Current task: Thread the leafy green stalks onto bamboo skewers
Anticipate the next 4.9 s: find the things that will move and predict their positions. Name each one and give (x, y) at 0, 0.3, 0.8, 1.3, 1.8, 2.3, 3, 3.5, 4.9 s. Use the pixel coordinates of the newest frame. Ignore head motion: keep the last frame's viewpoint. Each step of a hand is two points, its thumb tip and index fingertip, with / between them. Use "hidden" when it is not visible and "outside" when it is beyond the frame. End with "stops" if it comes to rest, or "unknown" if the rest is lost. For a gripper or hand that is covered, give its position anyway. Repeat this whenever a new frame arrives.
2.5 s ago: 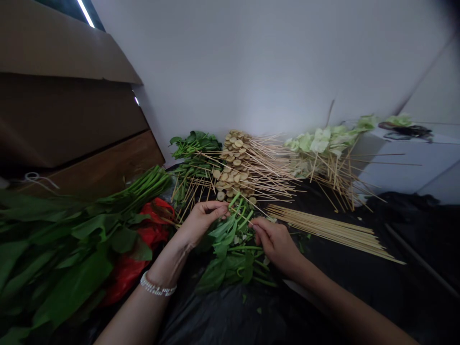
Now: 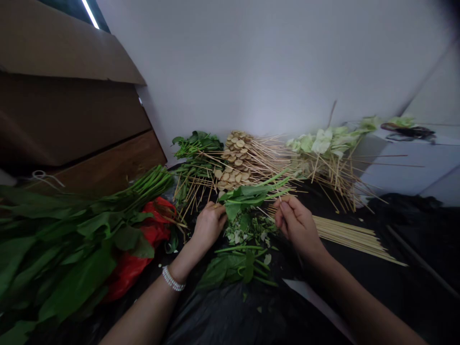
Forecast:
bamboo skewer with leafy greens: (252, 196) (243, 210) (235, 218) (236, 218) (235, 219) (236, 219) (235, 219) (234, 224) (235, 224)
left hand: (225, 215)/(229, 220) (216, 196)/(219, 192) (230, 207)/(230, 207) (231, 209)/(230, 206) (232, 211)/(230, 207) (231, 209)/(230, 207) (233, 212)/(231, 212) (233, 217)/(231, 217) (238, 223)/(234, 220)
right hand: (279, 201)/(276, 207) (266, 212)/(262, 220) (254, 226)/(250, 235) (254, 226)/(250, 234) (254, 226)/(250, 234) (254, 226)/(250, 235) (253, 227)/(249, 236) (251, 230)/(248, 239) (254, 231)/(251, 240)

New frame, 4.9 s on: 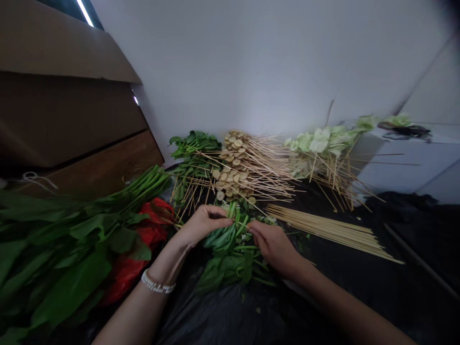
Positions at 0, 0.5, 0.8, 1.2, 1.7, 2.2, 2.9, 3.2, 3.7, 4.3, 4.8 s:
bamboo skewer with leafy greens: (233, 224) (234, 223) (235, 223) (235, 224) (233, 223) (233, 224) (231, 217) (221, 206) (237, 67) (191, 136) (197, 133)
left hand: (236, 223)/(232, 220) (244, 230)/(241, 228) (244, 228)/(242, 222) (242, 228)/(242, 224) (244, 233)/(239, 230) (234, 221)/(230, 220) (240, 230)/(241, 225) (227, 212)/(225, 207) (233, 216)/(234, 201) (230, 216)/(233, 210) (233, 221)/(235, 221)
right hand: (252, 231)/(250, 241) (249, 233)/(246, 242) (249, 231)/(251, 242) (249, 232)/(250, 243) (248, 234)/(249, 246) (251, 231)/(252, 242) (249, 228)/(244, 236) (262, 226)/(255, 234) (259, 125)/(248, 125) (205, 155)/(207, 150) (259, 172)/(254, 175)

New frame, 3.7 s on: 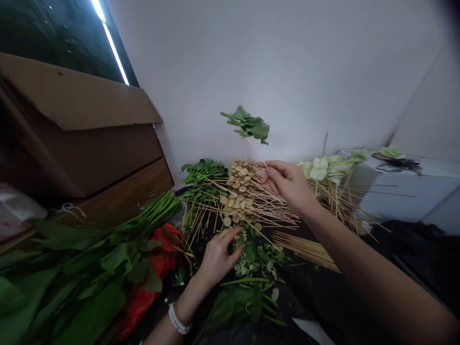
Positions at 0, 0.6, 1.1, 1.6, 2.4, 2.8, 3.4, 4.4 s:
bamboo skewer with leafy greens: (248, 128) (205, 167) (209, 164) stops
bamboo skewer: hidden hidden hidden hidden (324, 254) (287, 244) (274, 248) (267, 249)
thin green stalk: hidden hidden hidden hidden hidden hidden (252, 282) (230, 249)
left hand: (243, 246)/(244, 229) (240, 245)/(243, 238) (243, 249)/(245, 249) (241, 247)/(244, 246) (242, 246)/(245, 245) (245, 251)/(248, 248) (259, 279)/(263, 278) (237, 234)/(234, 231)
right hand: (266, 167)/(257, 166) (216, 183)/(218, 178) (267, 202)/(261, 204) (318, 253)/(313, 254) (340, 264)/(325, 260) (300, 257)/(282, 238) (278, 254)/(265, 240) (284, 262)/(262, 242)

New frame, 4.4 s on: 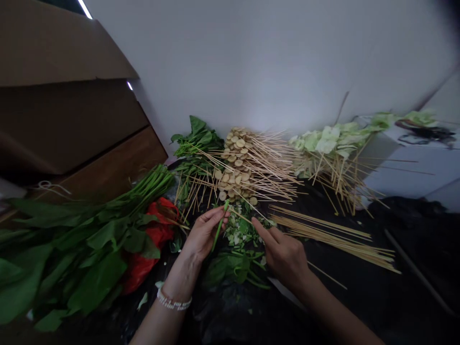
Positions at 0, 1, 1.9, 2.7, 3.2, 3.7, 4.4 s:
thin green stalk: (219, 226) (218, 230) hidden (241, 227) stops

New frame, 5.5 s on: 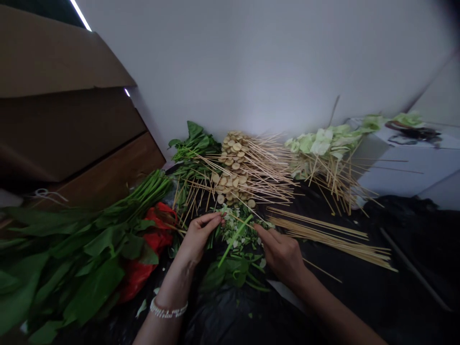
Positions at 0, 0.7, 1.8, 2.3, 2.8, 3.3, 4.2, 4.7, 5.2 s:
bamboo skewer: (257, 230) (256, 232) (256, 233) (256, 235) (255, 236) (267, 222) (273, 217) (257, 232) (257, 233)
thin green stalk: (235, 238) (234, 239) (233, 239) (233, 240) (232, 241) (244, 227) (251, 224) (233, 245) (233, 246)
green stalk with broad leaf: (216, 236) (218, 240) (217, 241) (217, 243) (221, 245) (235, 227) (238, 222) (223, 246) (222, 248)
leafy green stalk: hidden hidden hidden hidden hidden (222, 272) (220, 249) (217, 233) (218, 232)
left hand: (224, 218)/(224, 214) (227, 220)/(225, 215) (227, 220)/(225, 217) (228, 221)/(225, 219) (234, 225)/(231, 225) (228, 217)/(228, 212) (235, 227)/(234, 222) (226, 218)/(225, 215) (227, 219)/(226, 216)
right hand: (266, 237)/(253, 226) (264, 239)/(250, 228) (263, 240)/(250, 228) (264, 240)/(249, 230) (263, 241)/(249, 231) (270, 229)/(261, 220) (277, 224)/(268, 214) (264, 239)/(250, 228) (265, 240)/(250, 229)

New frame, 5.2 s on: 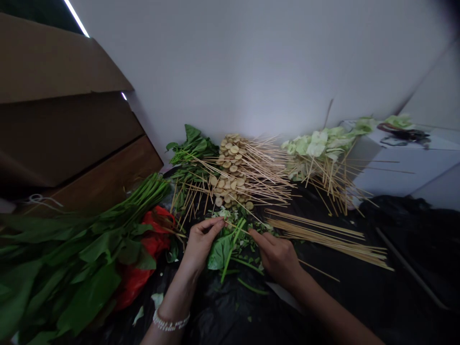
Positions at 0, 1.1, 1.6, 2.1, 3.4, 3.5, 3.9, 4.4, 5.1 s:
bamboo skewer: (255, 236) (255, 238) (254, 239) (253, 241) (268, 223) (267, 224) (257, 234) (256, 236) (255, 238)
green stalk with broad leaf: (221, 251) (220, 249) (220, 254) (220, 263) (237, 238) (234, 241) (223, 255) stops
leafy green stalk: (216, 235) (217, 239) (219, 242) (220, 253) (215, 245) (212, 246) (207, 256) (210, 256) (214, 256)
left hand: (225, 222)/(224, 219) (226, 224)/(223, 221) (233, 229)/(229, 229) (235, 235)/(231, 237) unknown
right hand: (263, 242)/(248, 232) (261, 243)/(247, 233) (261, 244)/(247, 234) (260, 246)/(246, 236) (273, 232)/(262, 221) (271, 234)/(259, 223) (264, 242)/(248, 233) unknown

